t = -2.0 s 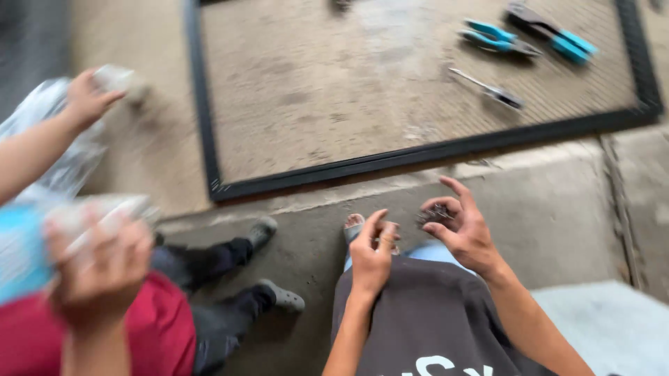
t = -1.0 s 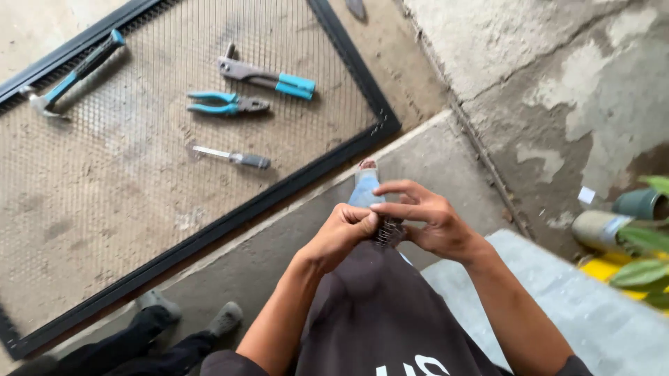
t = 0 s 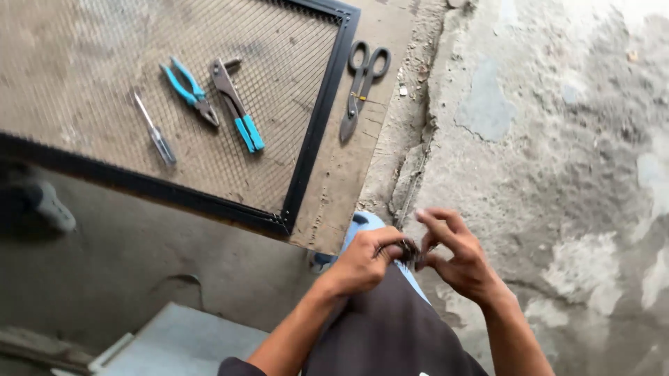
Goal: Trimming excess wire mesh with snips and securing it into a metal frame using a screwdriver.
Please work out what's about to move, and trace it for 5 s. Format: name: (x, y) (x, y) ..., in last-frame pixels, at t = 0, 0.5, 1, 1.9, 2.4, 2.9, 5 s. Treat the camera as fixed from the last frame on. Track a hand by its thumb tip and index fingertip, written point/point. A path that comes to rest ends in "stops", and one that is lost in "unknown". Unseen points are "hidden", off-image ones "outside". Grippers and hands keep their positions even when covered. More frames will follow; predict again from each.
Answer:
crumpled ball of wire mesh: (407, 252) (403, 107) outside outside outside outside outside
left hand: (406, 242)/(414, 249) (401, 127)/(406, 133) (394, 26)/(381, 34) outside outside outside (393, 42)/(372, 34)
right hand: (417, 253)/(418, 213) (418, 151)/(399, 121) (384, 54)/(367, 37) outside outside outside outside

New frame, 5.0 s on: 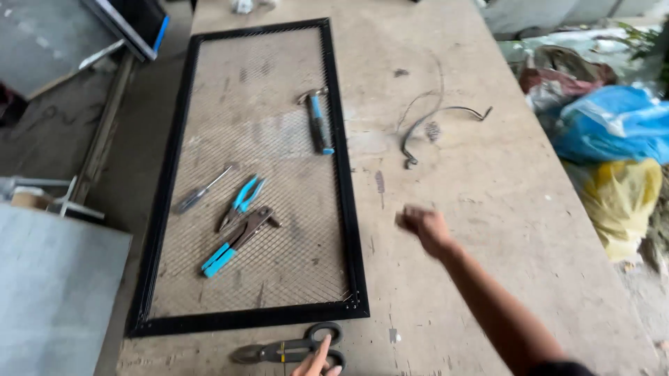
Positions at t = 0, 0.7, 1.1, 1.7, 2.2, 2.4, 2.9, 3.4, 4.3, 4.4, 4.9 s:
flathead screwdriver with clear grey handle: (204, 190) (204, 190) (206, 192) (210, 195) (204, 231) (241, 333) (344, 359) (408, 337) (396, 329) stops
grey-handled tin snips: (284, 352) (284, 352) (284, 352) (284, 352) (284, 352) (284, 352) (284, 352) (284, 352) (279, 360) (287, 370) outside
left hand: (337, 371)/(330, 344) outside outside/(174, 354) (179, 220)/(170, 208) (184, 249)/(185, 261) (200, 358)/(206, 350) (295, 334)/(294, 276) (349, 323)/(349, 293) (314, 299)/(322, 285) (319, 298)/(327, 279) (341, 309)/(348, 292)
right hand: (405, 218)/(403, 222) (373, 329)/(369, 319) (247, 342)/(235, 329) (247, 367)/(247, 344) (216, 343)/(227, 323) (206, 339)/(220, 322) outside/(343, 345) (406, 352)/(409, 327) (310, 363)/(309, 347) outside/(311, 373) outside

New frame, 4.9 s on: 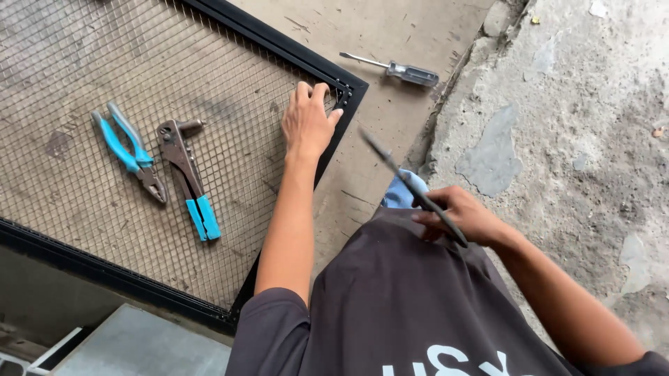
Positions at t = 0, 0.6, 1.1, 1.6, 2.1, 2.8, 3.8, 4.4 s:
flathead screwdriver with clear grey handle: (391, 69) (391, 69) (391, 69) (391, 69) (391, 69) (403, 65) (376, 71) (347, 84)
grey-handled tin snips: (410, 186) (366, 154) (364, 154) (420, 95) outside stops
left hand: (338, 112)/(327, 93) (330, 107)/(329, 101) (330, 106)/(331, 97) (353, 136)/(331, 109) (339, 133)/(308, 126) (349, 135)/(308, 125) (357, 118)/(340, 100) (356, 117)/(340, 102)
right hand: (415, 218)/(425, 226) (362, 163)/(367, 195) (355, 176)/(369, 199) (436, 127)/(438, 109) (428, 10)/outside (429, 79)/(411, 59) (402, 63)/(383, 73) (370, 67)/(364, 75)

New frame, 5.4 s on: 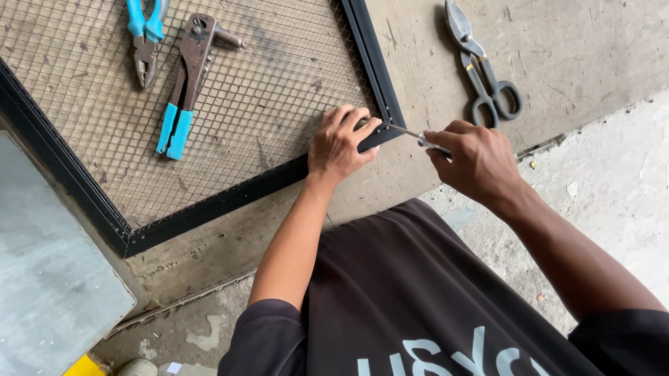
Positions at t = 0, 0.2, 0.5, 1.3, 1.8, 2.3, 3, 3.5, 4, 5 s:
flathead screwdriver with clear grey handle: (422, 140) (421, 142) (420, 143) (413, 144) (410, 134) (407, 141) (422, 125) (391, 156) (367, 181) (407, 154)
right hand: (434, 152)/(423, 141) (433, 155)/(423, 143) (431, 157)/(422, 144) (430, 159)/(421, 157) (423, 148)/(418, 146) (421, 152)/(416, 154) (431, 129)/(424, 123) (391, 201)/(390, 189) (386, 199)/(387, 197) (417, 171)/(411, 158)

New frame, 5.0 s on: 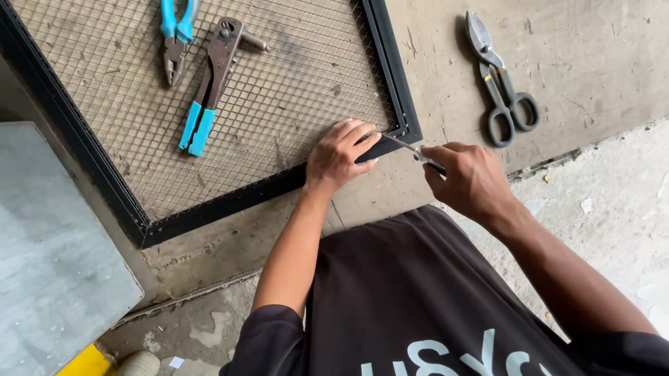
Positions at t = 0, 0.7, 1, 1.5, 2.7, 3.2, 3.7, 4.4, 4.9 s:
flathead screwdriver with clear grey handle: (417, 154) (421, 153) (416, 151) (414, 148) (400, 137) (407, 157) (399, 155) (395, 152) (393, 158)
left hand: (376, 155)/(376, 137) (376, 155)/(378, 134) (377, 153)/(374, 136) (377, 152)/(374, 135) (376, 158)/(374, 134) (364, 163)/(365, 139) (363, 160)/(367, 136) (364, 161)/(361, 141) (364, 161)/(359, 139)
right hand: (426, 170)/(421, 157) (431, 168)/(422, 153) (426, 169)/(421, 159) (426, 168)/(423, 164) (411, 145)/(407, 142) (416, 171)/(409, 160) (411, 174)/(406, 171) (409, 163)/(399, 152) (385, 160)/(385, 155)

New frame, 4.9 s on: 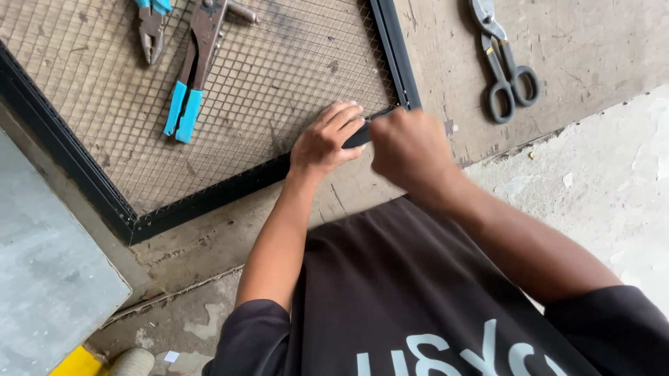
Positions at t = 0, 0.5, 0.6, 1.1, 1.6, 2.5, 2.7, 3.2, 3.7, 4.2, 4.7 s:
flathead screwdriver with clear grey handle: (401, 137) (398, 143) (394, 145) (392, 151) (399, 140) (402, 139) (399, 140) (392, 143) (385, 146) (384, 141) (392, 131)
left hand: (366, 143)/(361, 119) (354, 149)/(354, 121) (355, 147)/(353, 121) (353, 154)/(356, 127) (355, 157)/(359, 124) (356, 147)/(351, 121) (354, 145)/(353, 121) (354, 145)/(354, 121) (356, 145)/(352, 123) (357, 145)/(350, 122) (342, 155)/(347, 125)
right hand: (393, 140)/(391, 134) (410, 154)/(403, 146) (406, 157)/(399, 149) (404, 162)/(396, 156) (406, 152)/(402, 139) (413, 156)/(411, 154) (409, 157)/(407, 153) (388, 143)/(388, 139) (399, 157)/(391, 148) (390, 156)/(385, 145) (406, 146)/(397, 139)

